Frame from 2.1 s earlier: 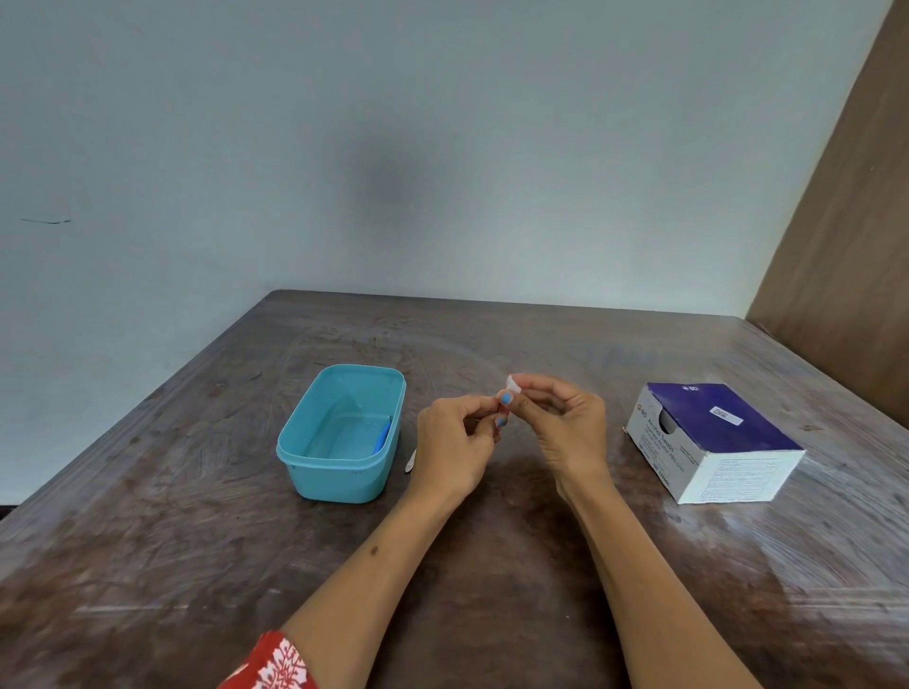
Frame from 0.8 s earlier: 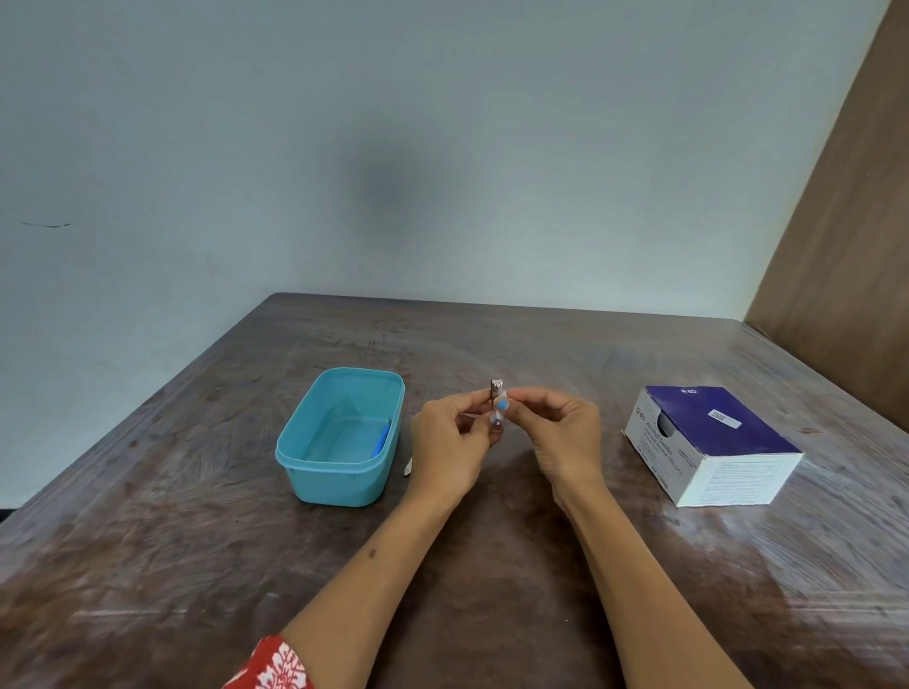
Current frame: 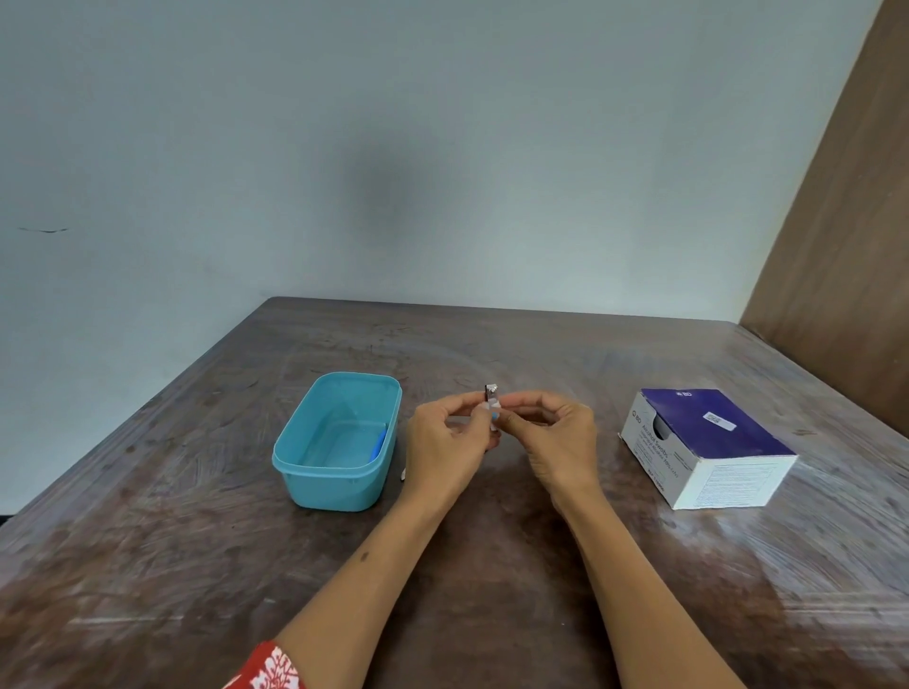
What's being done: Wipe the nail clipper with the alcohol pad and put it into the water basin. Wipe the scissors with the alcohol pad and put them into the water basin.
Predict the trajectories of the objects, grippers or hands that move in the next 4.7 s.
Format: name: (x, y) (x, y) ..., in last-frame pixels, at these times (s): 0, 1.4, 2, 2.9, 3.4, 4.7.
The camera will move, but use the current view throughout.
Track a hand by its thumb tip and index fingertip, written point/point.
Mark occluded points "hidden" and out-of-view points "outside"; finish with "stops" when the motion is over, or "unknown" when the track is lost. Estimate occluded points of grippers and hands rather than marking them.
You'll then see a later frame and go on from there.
metal nail clipper: (491, 396) (496, 394) (503, 405) (352, 435) (343, 455) (343, 455)
small white alcohol pad: (494, 406) (504, 410) (525, 398) (517, 413) (516, 414) (521, 408)
small yellow-handled scissors: hidden hidden hidden (445, 477) (445, 477) (468, 457)
left hand: (491, 407)/(491, 391) (498, 400)/(498, 384) (504, 405)/(503, 384) (336, 429)/(361, 428) (373, 398)/(361, 374) (444, 491)/(443, 448)
right hand: (490, 412)/(499, 401) (501, 422)/(501, 408) (526, 401)/(525, 386) (519, 410)/(518, 402) (518, 410)/(517, 404) (525, 407)/(527, 385)

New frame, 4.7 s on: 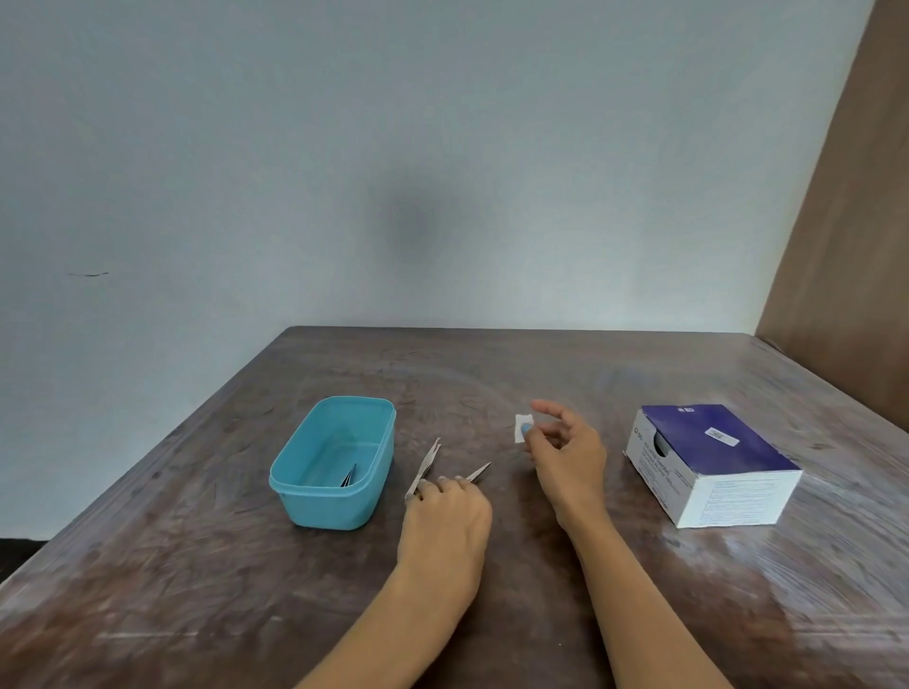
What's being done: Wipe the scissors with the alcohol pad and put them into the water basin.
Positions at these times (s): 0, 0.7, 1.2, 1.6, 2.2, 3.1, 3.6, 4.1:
small white alcohol pad: (523, 428) (535, 414) (501, 406) (514, 405) (518, 407) (520, 409) (505, 416) (506, 413)
small yellow-handled scissors: (470, 477) (489, 414) (498, 413) (512, 435) (517, 449) (520, 450) (503, 436) (505, 428)
left hand: (446, 512)/(446, 469) (488, 423)/(493, 390) (505, 428)/(512, 410) (515, 446)/(520, 438) (518, 459)/(522, 449) (519, 464)/(522, 447) (506, 448)/(510, 433) (498, 434)/(512, 419)
right hand: (527, 427)/(527, 405) (540, 416)/(537, 405) (508, 414)/(497, 402) (519, 409)/(523, 397) (522, 402)/(545, 384) (524, 404)/(543, 390) (504, 419)/(517, 407) (511, 419)/(508, 408)

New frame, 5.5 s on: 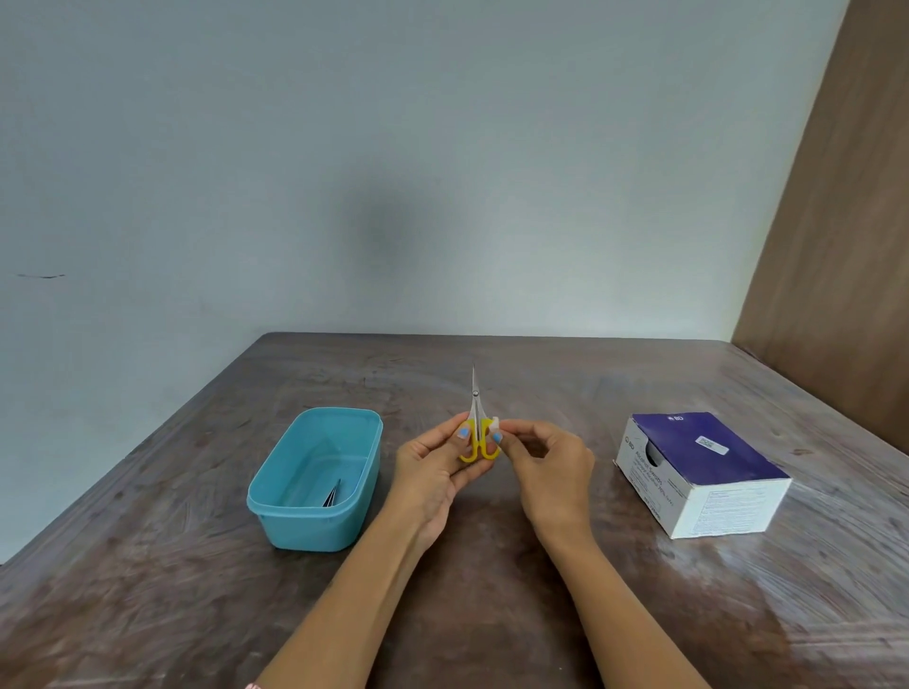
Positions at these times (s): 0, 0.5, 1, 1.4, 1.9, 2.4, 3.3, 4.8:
small white alcohol pad: (494, 428) (488, 440) (480, 429) (473, 447) (485, 425) (487, 418) (478, 437) (483, 438)
small yellow-handled scissors: (477, 420) (470, 417) (481, 433) (479, 426) (484, 425) (495, 424) (483, 416) (485, 420)
left hand: (472, 430)/(480, 413) (466, 427)/(471, 409) (477, 438)/(493, 426) (469, 435)/(484, 425) (475, 432)/(491, 419) (485, 438)/(500, 419) (468, 432)/(483, 417) (472, 433)/(484, 418)
right hand: (497, 430)/(495, 421) (487, 437)/(491, 439) (494, 442)/(482, 428) (477, 460)/(475, 454) (498, 441)/(489, 427) (501, 431)/(491, 417) (486, 448)/(479, 440) (487, 447)/(483, 442)

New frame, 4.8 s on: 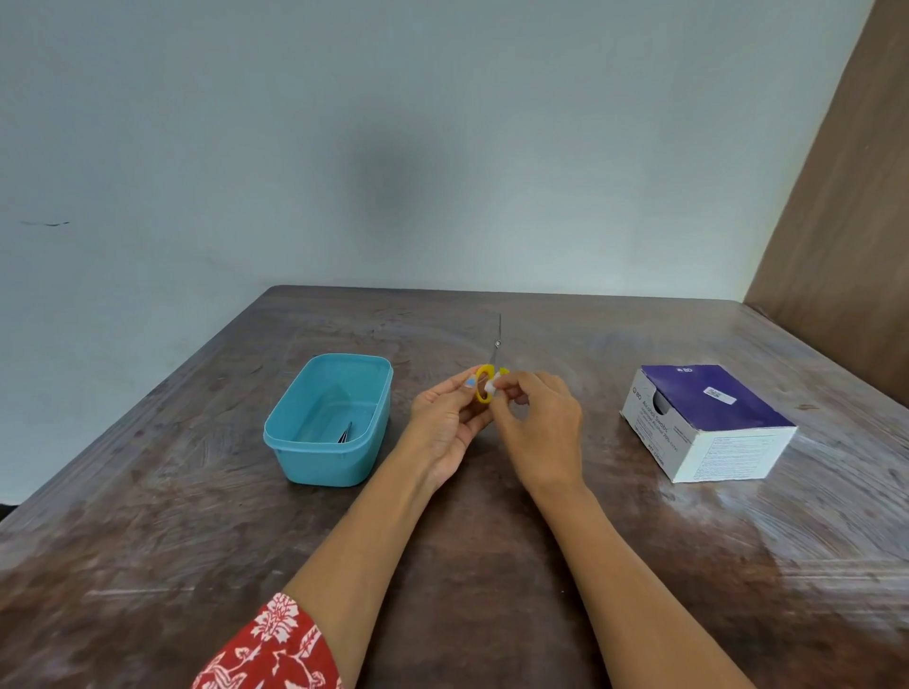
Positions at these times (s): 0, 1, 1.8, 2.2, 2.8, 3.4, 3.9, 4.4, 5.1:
small white alcohol pad: (491, 385) (488, 381) (495, 381) (515, 370) (497, 373) (481, 393) (496, 377) (506, 368) (528, 360)
small yellow-handled scissors: (494, 368) (490, 364) (489, 362) (485, 364) (497, 375) (489, 373) (497, 372) (510, 381) (526, 393)
left hand: (480, 380)/(493, 366) (476, 379)/(490, 365) (490, 375)/(504, 370) (499, 386)/(495, 369) (482, 375)/(493, 364) (480, 388)/(490, 367) (489, 394)/(509, 370) (500, 397)/(522, 376) (512, 410)/(536, 392)
right hand: (496, 395)/(492, 389) (496, 392)/(489, 381) (505, 390)/(493, 378) (522, 379)/(515, 372) (508, 386)/(502, 373) (490, 395)/(489, 395) (504, 391)/(503, 380) (514, 384)/(508, 371) (537, 365)/(538, 355)

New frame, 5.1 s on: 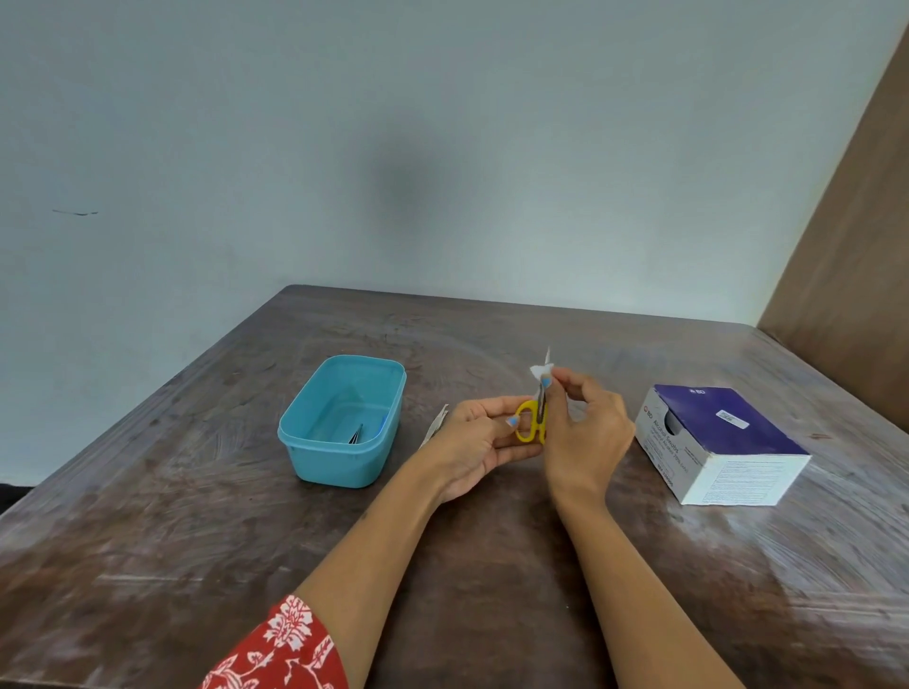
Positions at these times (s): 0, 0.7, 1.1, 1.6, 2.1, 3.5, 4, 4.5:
small white alcohol pad: (541, 372) (545, 371) (544, 370) (526, 385) (520, 390) (493, 399) (506, 390) hidden
small yellow-handled scissors: (538, 405) (537, 415) (534, 411) (515, 394) (504, 384) (494, 376) (507, 384) (493, 382)
left hand: (523, 421)/(548, 404) (519, 432)/(533, 410) (508, 431)/(530, 404) (499, 409)/(513, 384) (494, 405)/(504, 381) (484, 391)/(489, 377) (496, 403)/(512, 389) (482, 391)/(493, 386)
right hand: (550, 378)/(551, 368) (552, 379)/(551, 371) (547, 379)/(549, 370) (532, 391)/(529, 382) (525, 395)/(519, 385) (501, 412)/(493, 396) (510, 400)/(507, 388) (497, 427)/(479, 418)

